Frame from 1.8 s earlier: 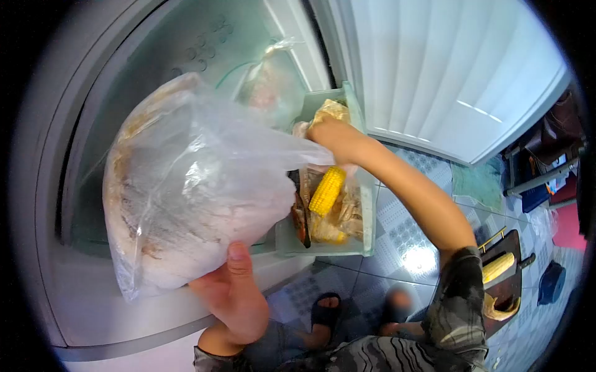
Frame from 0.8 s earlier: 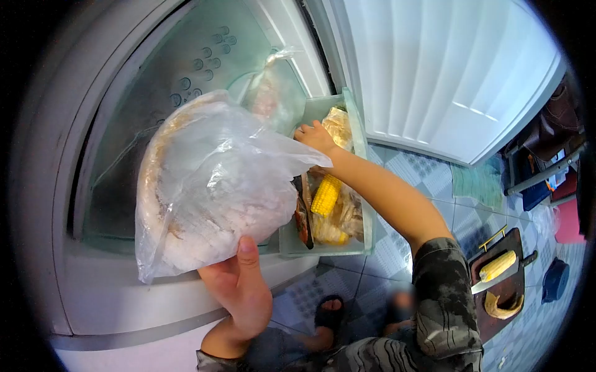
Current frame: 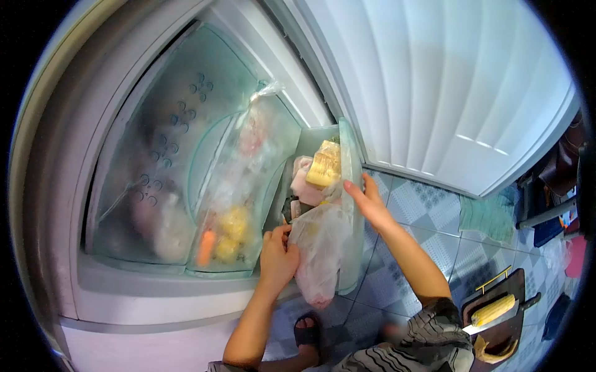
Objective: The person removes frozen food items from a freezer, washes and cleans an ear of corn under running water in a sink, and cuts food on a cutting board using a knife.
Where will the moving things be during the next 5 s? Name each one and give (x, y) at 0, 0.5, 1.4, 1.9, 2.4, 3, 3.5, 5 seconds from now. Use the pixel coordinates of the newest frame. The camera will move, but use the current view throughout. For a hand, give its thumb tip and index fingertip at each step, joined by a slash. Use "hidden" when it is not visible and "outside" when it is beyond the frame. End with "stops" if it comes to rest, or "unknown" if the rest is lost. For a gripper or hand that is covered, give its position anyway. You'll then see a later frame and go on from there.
wrapped yellow food block: (324, 165) (329, 155) (280, 258) (272, 242) (273, 236) (274, 235) (276, 236) (282, 237)
wrapped pink frozen meat chunk: (303, 181) (303, 181) (309, 168) (314, 169) (322, 185) (312, 175) (319, 167) (509, 367)
left hand: (291, 245)/(287, 229) (341, 168)/(323, 152) (287, 270)/(266, 261) (286, 248)/(276, 237) (282, 243)/(277, 235) (283, 241)/(278, 233) (284, 241)/(278, 231) (287, 237)/(282, 229)
right hand: (346, 185)/(367, 172) (363, 207)/(365, 207) (309, 193)/(303, 174) (303, 202)/(292, 183) (311, 194)/(308, 175) (312, 197)/(318, 165) (300, 160)/(328, 134) unknown

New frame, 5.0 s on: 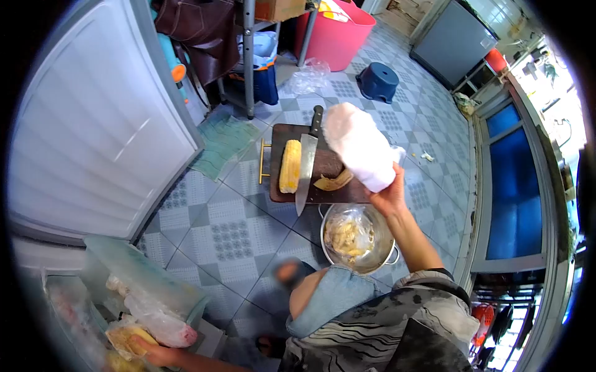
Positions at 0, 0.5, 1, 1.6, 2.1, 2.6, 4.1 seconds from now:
large clear bag with pale meat slab: (158, 319) (158, 319) (158, 319) (158, 319) (158, 319) (79, 281) (129, 274)
wrapped yellow food block: (130, 339) (127, 338) (130, 338) (126, 337) (135, 357) (144, 357) (184, 352)
wrapped pink frozen meat chunk: (359, 147) (387, 248) (384, 224) hidden hidden hidden hidden
left hand: (133, 336)/(135, 336) (128, 333)/(139, 336) (132, 334)/(132, 335) (133, 336)/(131, 337) (142, 351)/(140, 353) (153, 357)/(150, 358) (199, 353)/(183, 346)
right hand: (394, 163)/(374, 156) (412, 249)/(401, 246) (394, 229)/(400, 211) (250, 261)/(247, 253) (142, 306)/(123, 297) (62, 265)/(61, 259) (128, 327)/(126, 317)

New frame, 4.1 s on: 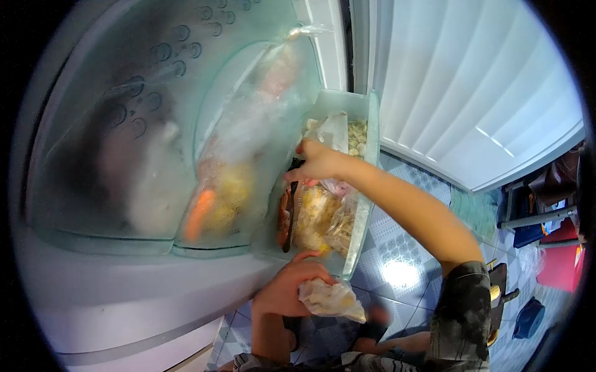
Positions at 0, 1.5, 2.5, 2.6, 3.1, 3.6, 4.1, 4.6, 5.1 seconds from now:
wrapped yellow food block: (331, 299) (349, 301) (350, 303) (348, 305) (314, 153) (325, 140) (325, 140) hidden hidden
small translucent green freezer drawer: (324, 186) (324, 186) (324, 186) (324, 186) (324, 186) (324, 172) (324, 173) (301, 169) (310, 195)
bag of yellow food pieces: (315, 216) (328, 151) (308, 219) (308, 219) (308, 219) (308, 219) (308, 219) hidden hidden
left hand: (327, 307)/(329, 288) (336, 305)/(331, 292) (334, 306)/(329, 291) (331, 310)/(327, 294) (316, 155)/(313, 151) (373, 233)/(370, 205) (351, 258)/(358, 231) (318, 261)/(323, 235) (332, 328)/(345, 305)
right hand: (295, 180)/(305, 173) (317, 122)/(340, 114) (358, 141)/(375, 114) (379, 162)/(388, 147) (376, 192)/(371, 188) (373, 190)/(355, 194) (372, 181)/(349, 192) (308, 174)/(298, 190) (289, 137)/(287, 148)

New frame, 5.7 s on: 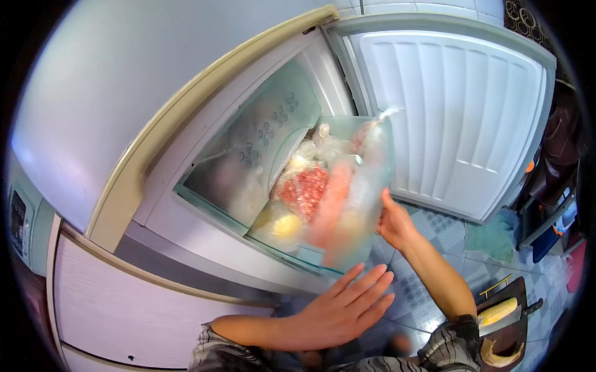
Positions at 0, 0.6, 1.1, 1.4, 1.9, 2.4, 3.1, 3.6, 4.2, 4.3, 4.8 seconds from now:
bag of red chopped meat: (304, 191) (304, 191) (311, 198) (316, 198) (328, 149) (345, 217) (319, 295) (309, 289) (336, 296) (335, 291) (307, 298)
corn cob in clear bag: (300, 163) (300, 163) (300, 163) (300, 163) (300, 163) (300, 163) (311, 171) (358, 149) (423, 162) (433, 167) (437, 195)
left hand: (367, 318)/(385, 296) (340, 284)/(342, 246) (336, 283)/(343, 247) (338, 283)/(343, 247) (337, 283)/(339, 245) (331, 280)/(324, 218) (311, 311)/(324, 269) (307, 302)/(321, 262) (325, 313)/(341, 270) (323, 311)/(337, 267) (301, 312)/(304, 270)
right hand: (384, 190)/(366, 198) (405, 193)/(384, 199) (318, 180)/(331, 166) (309, 185)/(324, 172) (362, 127)/(363, 116) (378, 177)/(379, 153) (313, 182)/(300, 152) (369, 118)/(367, 116) (446, 125)/(437, 129) (455, 128)/(447, 133) (442, 158)/(438, 161)

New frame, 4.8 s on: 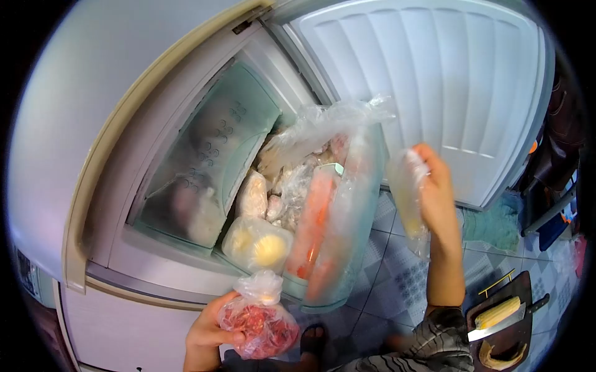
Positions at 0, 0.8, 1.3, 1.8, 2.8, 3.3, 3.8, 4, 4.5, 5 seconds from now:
small translucent green freezer drawer: hidden (322, 219) (310, 222) (331, 220) (314, 228) stops
large translucent green freezer drawer: (307, 209) (268, 191) (265, 196) stops
bag of red chopped meat: (259, 324) (261, 314) (278, 270) (288, 258) (326, 217) (318, 220) (309, 224) (304, 226) stops
corn cob in clear bag: (410, 203) (320, 197) (336, 249) (367, 257) (364, 213) (310, 267) (292, 222) (340, 267) (279, 213) (310, 192)
left hand: (245, 340)/(256, 295) (247, 326)/(257, 283) (279, 280)/(265, 256) (289, 264)/(275, 245) (320, 220)/(308, 208) (344, 255)/(341, 217) (309, 199)/(322, 189) (327, 228)/(354, 223) (305, 229)/(337, 235) (312, 258)/(319, 247)
right hand: (413, 156)/(409, 160) (301, 199)/(300, 187) (324, 231)/(319, 234) (350, 233)/(342, 235) (376, 197)/(368, 193) (318, 212)/(298, 206) (375, 219)/(376, 213) (372, 226)/(365, 199) (327, 187)/(324, 166) (327, 184)/(327, 174)

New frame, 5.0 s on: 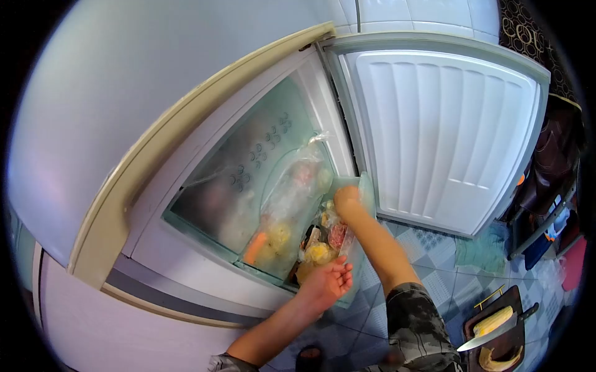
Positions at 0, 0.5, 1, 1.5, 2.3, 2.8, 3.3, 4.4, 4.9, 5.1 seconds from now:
small translucent green freezer drawer: (335, 240) (339, 230) (319, 233) hidden hidden hidden hidden hidden hidden hidden
large translucent green freezer drawer: (289, 212) (289, 212) (289, 212) (305, 213) (325, 217) stops
corn cob in clear bag: (331, 210) (345, 205) hidden hidden hidden hidden hidden hidden hidden hidden
clear bag of brown food pieces: hidden hidden hidden hidden (309, 169) (301, 164) (319, 205) (383, 325) (294, 316) (295, 313)
left hand: (341, 268)/(344, 259) (353, 261)/(360, 250) (340, 273)/(350, 264) (374, 306)/(380, 288) (369, 294)/(370, 274) (365, 288)/(364, 271) (351, 263)/(332, 234) (367, 326)/(379, 328) (272, 291)/(270, 299) (277, 292)/(276, 297)
right hand: (340, 207)/(341, 198) (356, 257)/(370, 239) (313, 243)/(331, 234) (337, 213)/(335, 224) (394, 180)/(409, 153) (334, 144)/(333, 134) (369, 244)/(369, 234) (413, 233)/(395, 219) (307, 178)/(309, 176) (287, 182)/(290, 171)

